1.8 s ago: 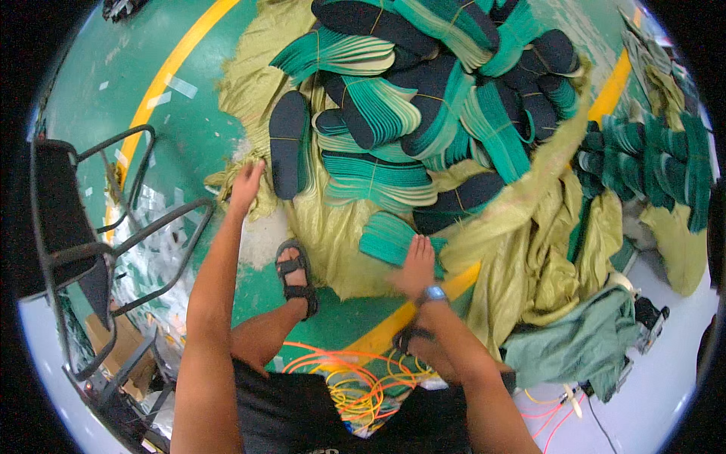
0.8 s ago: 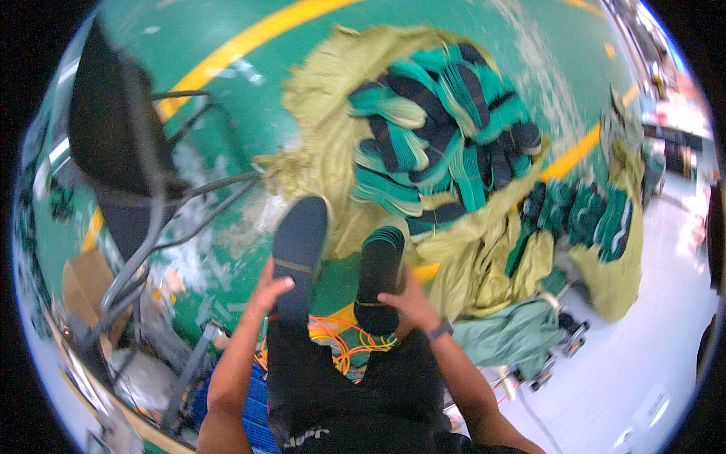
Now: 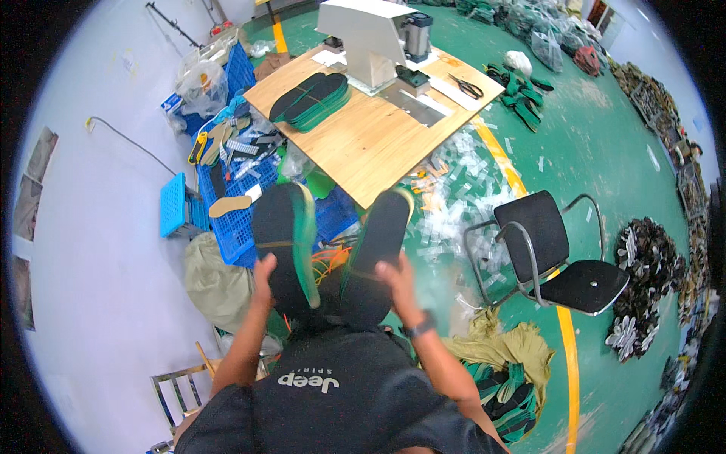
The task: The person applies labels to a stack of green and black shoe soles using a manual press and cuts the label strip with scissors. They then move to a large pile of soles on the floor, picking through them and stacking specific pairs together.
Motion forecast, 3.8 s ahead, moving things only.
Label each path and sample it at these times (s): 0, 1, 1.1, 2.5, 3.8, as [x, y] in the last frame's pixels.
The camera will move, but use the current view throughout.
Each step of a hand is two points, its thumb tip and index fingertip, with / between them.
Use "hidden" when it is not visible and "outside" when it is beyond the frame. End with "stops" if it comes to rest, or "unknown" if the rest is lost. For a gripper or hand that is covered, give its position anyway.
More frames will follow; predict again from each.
banded bundle of black and green insoles: [286, 244] [298, 83] [301, 85] [310, 72] [310, 72]
banded bundle of black and green insoles: [374, 261] [333, 108] [335, 109] [323, 87] [323, 87]
left hand: [271, 260]/[277, 249] [291, 75]/[297, 82] [296, 75]/[303, 84] [454, 268]/[451, 272] [464, 417]/[478, 423]
right hand: [381, 265]/[384, 244] [332, 83]/[341, 93] [341, 86]/[343, 95] [459, 356]/[457, 362] [464, 383]/[441, 374]

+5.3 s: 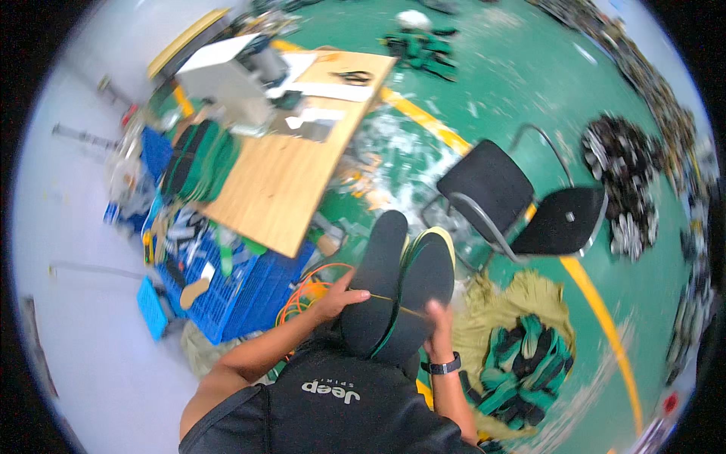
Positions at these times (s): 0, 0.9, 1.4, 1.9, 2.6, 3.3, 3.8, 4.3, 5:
banded bundle of black and green insoles: [373, 284] [133, 165] [153, 155] [156, 154] stops
banded bundle of black and green insoles: [417, 300] [178, 156] [186, 159] stops
left hand: [365, 295]/[367, 270] [126, 174]/[133, 173] [158, 152]/[165, 146] [162, 148]/[158, 139] [244, 190]/[248, 198] [473, 335]/[471, 337] [501, 338]/[506, 326] [509, 346]/[516, 325] [497, 342]/[497, 329]
right hand: [432, 305]/[431, 289] [184, 141]/[192, 146] [185, 144]/[211, 140] [181, 144]/[209, 140] [410, 324]/[431, 325] [442, 411]/[435, 415] [476, 391]/[480, 403] [493, 388]/[509, 397] [513, 404]/[510, 399]

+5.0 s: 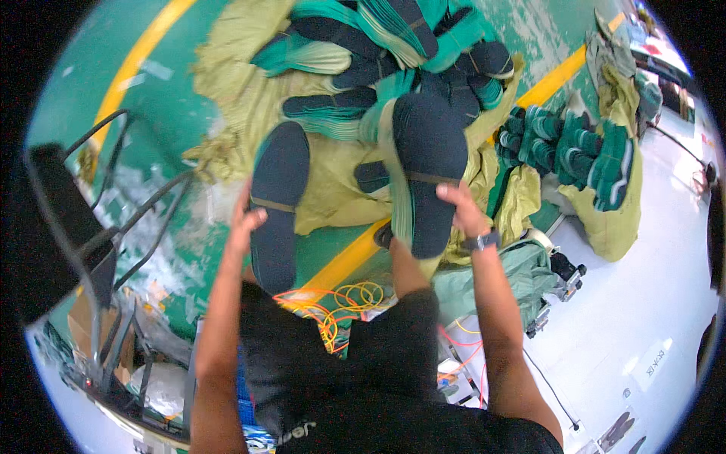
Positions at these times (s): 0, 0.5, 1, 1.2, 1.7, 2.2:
banded bundle of black and green insoles: [278, 204] outside outside outside outside outside
thick banded bundle of black and green insoles: [423, 176] [217, 412] outside outside [186, 447] [192, 443]
left hand: [262, 215]/[249, 183] outside/[197, 421] outside outside outside outside/[203, 450]
right hand: [440, 187]/[428, 171] [231, 448]/[220, 412] outside outside outside/[187, 446] [191, 452]/[190, 440]

